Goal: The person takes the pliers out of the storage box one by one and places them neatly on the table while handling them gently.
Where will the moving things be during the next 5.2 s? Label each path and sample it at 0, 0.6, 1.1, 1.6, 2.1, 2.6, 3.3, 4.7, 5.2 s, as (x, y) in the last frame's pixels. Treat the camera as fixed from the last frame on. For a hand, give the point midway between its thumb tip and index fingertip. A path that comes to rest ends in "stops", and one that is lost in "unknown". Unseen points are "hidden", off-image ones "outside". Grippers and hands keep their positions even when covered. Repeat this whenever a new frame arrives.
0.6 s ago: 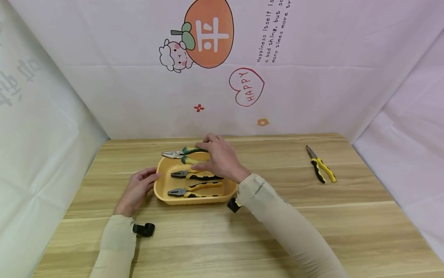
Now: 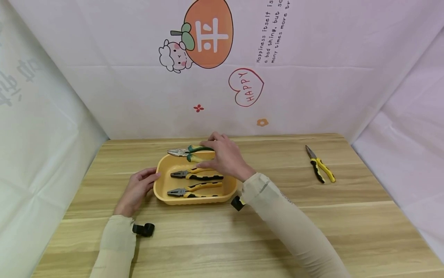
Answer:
green and yellow pliers: (192, 154) (203, 153) (213, 151) (224, 149) (235, 149) (246, 147) (260, 149) (286, 147) (291, 150)
right hand: (202, 155) (213, 155) (222, 154) (232, 151) (245, 151) (254, 149) (269, 151) (295, 152) (297, 161)

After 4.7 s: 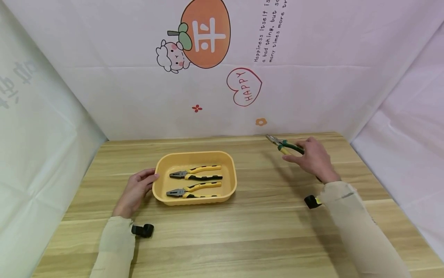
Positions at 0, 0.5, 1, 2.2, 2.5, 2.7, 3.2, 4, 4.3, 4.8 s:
green and yellow pliers: (284, 147) (290, 149) (294, 154) (298, 162) stops
right hand: (294, 151) (296, 160) (301, 164) (303, 172) stops

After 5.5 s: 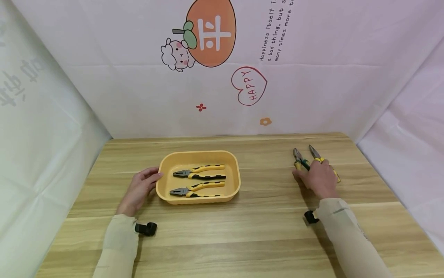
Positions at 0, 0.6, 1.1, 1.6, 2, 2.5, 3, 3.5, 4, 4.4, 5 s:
right hand: (306, 174) (307, 161) (304, 158) (303, 156) (293, 157) (282, 159) (271, 158) (258, 159) (245, 161) (236, 163) (221, 171)

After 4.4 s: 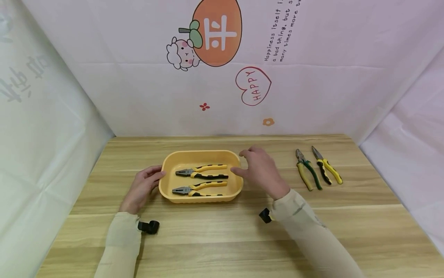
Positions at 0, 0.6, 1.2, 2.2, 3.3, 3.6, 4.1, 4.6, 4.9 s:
right hand: (240, 163) (224, 171) (215, 179) (208, 188) stops

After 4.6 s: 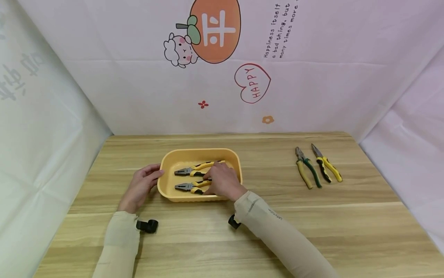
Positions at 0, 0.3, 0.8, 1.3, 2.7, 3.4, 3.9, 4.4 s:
yellow and black combination pliers: (198, 187) (198, 187) (198, 187) (198, 187) (199, 174) (197, 166) (197, 164) (203, 162)
right hand: (207, 187) (207, 187) (206, 188) (205, 187) (205, 179) (203, 170) (204, 167) (209, 165)

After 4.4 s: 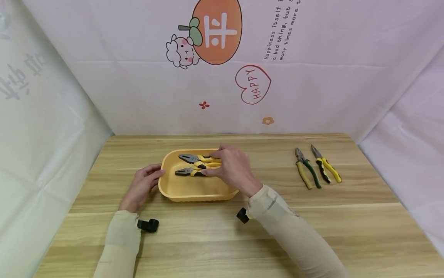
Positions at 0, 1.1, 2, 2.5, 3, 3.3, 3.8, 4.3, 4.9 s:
yellow and black combination pliers: (204, 162) (234, 157) (254, 155) (265, 155) (275, 155) (279, 156) (283, 158) (285, 160) (286, 162)
right hand: (210, 165) (239, 161) (261, 158) (272, 158) (281, 159) (284, 162) (291, 168) stops

